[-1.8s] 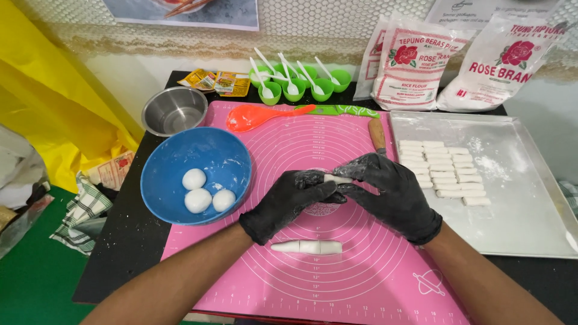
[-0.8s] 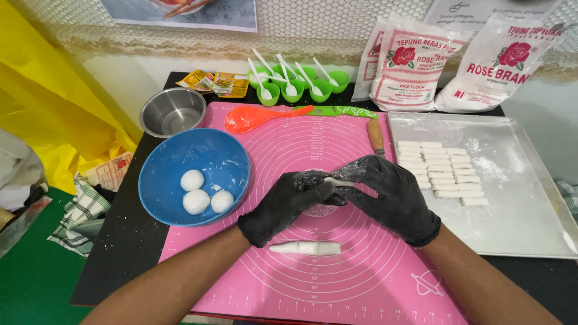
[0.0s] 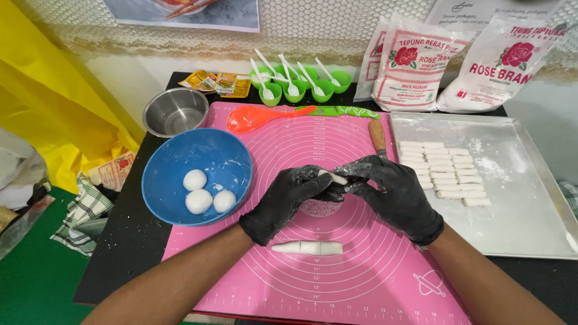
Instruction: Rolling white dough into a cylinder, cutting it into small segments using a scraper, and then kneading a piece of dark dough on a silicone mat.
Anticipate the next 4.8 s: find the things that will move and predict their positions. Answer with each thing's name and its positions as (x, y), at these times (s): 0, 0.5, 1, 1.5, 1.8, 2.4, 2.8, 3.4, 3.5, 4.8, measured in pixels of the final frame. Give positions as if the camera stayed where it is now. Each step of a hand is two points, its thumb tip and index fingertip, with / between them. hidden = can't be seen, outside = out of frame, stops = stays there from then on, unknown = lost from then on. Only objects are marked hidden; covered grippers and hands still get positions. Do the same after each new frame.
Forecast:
small white dough piece: (332, 177) (332, 181) (333, 181) (344, 186) (346, 187) (338, 176) (336, 174) (331, 177) (331, 178) (331, 182)
left hand: (332, 176)/(340, 180) (333, 182)/(338, 184) (334, 178)/(339, 185) (343, 193)/(348, 197) (338, 185)/(345, 191) (328, 172)/(337, 171) (330, 173)/(338, 166) (333, 178)/(336, 167) (334, 180)/(338, 168) (338, 188)/(339, 176)

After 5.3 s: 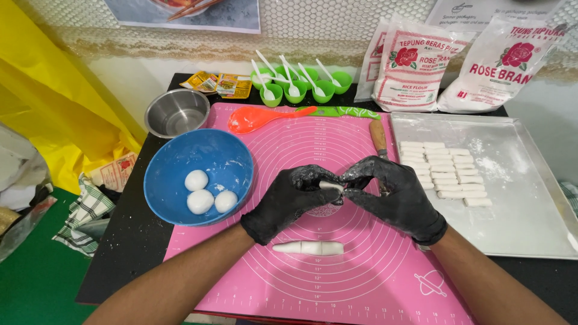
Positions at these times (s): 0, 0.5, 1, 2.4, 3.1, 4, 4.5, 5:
small white dough piece: (331, 186) (332, 190) (338, 179) (344, 188) (343, 187) (342, 184) (342, 184) (344, 188)
left hand: (339, 194)/(339, 182) (340, 197)/(340, 185) (331, 175)/(340, 170) (335, 187)/(341, 179) (337, 189)/(341, 174) (335, 188)/(337, 168) (338, 186)/(342, 170) (335, 185)/(341, 172)

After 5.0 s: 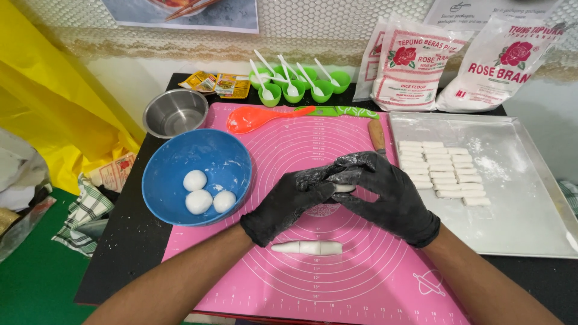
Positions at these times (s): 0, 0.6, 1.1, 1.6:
left hand: (334, 184)/(340, 171) (329, 177)/(340, 162) (331, 180)/(338, 155) (333, 189)/(337, 156)
right hand: (337, 195)/(337, 178) (337, 187)/(337, 165) (336, 188)/(339, 167) (335, 194)/(333, 172)

